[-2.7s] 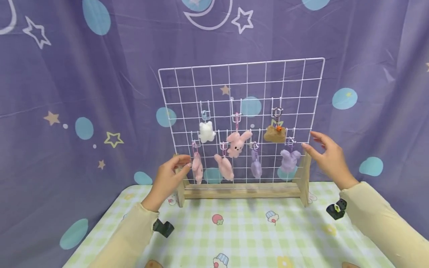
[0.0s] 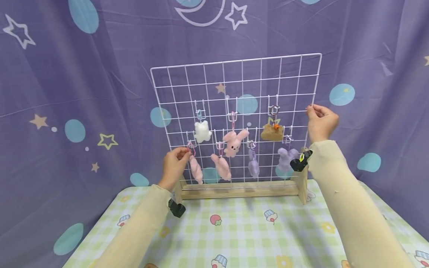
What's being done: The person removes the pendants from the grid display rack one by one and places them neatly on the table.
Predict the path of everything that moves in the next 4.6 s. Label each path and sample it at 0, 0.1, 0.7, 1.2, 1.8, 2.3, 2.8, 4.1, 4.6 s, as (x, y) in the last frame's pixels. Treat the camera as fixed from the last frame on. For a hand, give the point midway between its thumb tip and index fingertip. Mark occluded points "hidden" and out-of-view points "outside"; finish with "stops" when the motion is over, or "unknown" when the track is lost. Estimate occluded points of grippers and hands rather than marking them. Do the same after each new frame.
pink plush bunny pendant: (196, 170) (195, 170) (190, 166) (189, 169) (197, 178) (216, 194) (234, 208) (279, 241) (281, 240)
left hand: (185, 151) (184, 150) (179, 144) (176, 144) (187, 153) (207, 170) (228, 183) (275, 215) (278, 215)

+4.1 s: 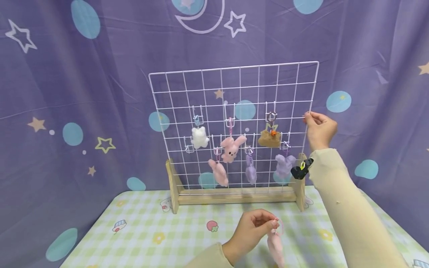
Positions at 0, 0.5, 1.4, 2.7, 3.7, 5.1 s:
pink plush bunny pendant: (276, 249) (277, 248) (269, 247) (256, 251) stops
left hand: (272, 222) (274, 222) (256, 221) (237, 221) (197, 160) (192, 121)

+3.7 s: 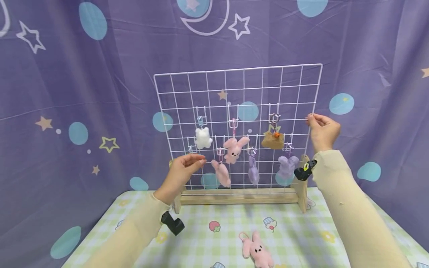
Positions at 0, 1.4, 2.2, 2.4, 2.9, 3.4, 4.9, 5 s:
white plush bear pendant: (203, 138) (203, 138) (201, 139) (200, 141) (199, 143) (202, 158) (212, 226) (214, 230)
left hand: (201, 160) (196, 121) (192, 120) (191, 122) (190, 123) (195, 139) (205, 212) (206, 215)

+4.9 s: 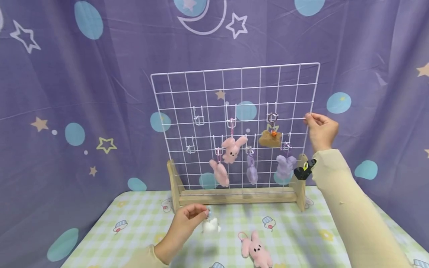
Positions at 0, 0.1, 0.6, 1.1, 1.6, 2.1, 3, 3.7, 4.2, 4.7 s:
white plush bear pendant: (210, 226) (213, 229) (210, 238) (215, 254) (222, 251) (225, 245) stops
left hand: (204, 212) (205, 215) (203, 223) (215, 238) (223, 233) (223, 226) (221, 223) (208, 182) (211, 160) (213, 155)

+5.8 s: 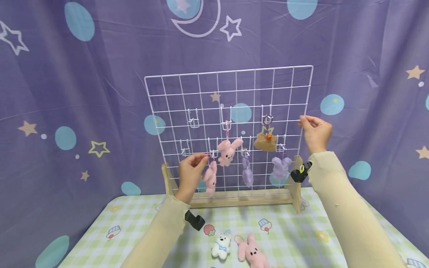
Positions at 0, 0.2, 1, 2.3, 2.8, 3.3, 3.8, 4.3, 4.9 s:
pink plush bunny pendant: (210, 178) (210, 178) (209, 204) (194, 250) (201, 248) (204, 244) (204, 243) (204, 241) (204, 238)
left hand: (203, 157) (203, 157) (200, 177) (189, 222) (195, 219) (201, 213) stops

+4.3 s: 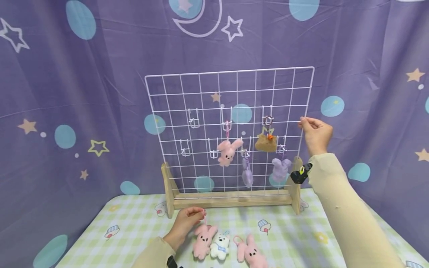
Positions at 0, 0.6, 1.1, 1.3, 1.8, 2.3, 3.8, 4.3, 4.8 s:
left hand: (199, 213) (200, 210) (211, 187) (217, 174) (227, 145) (223, 134) (226, 133) (223, 131) (219, 123)

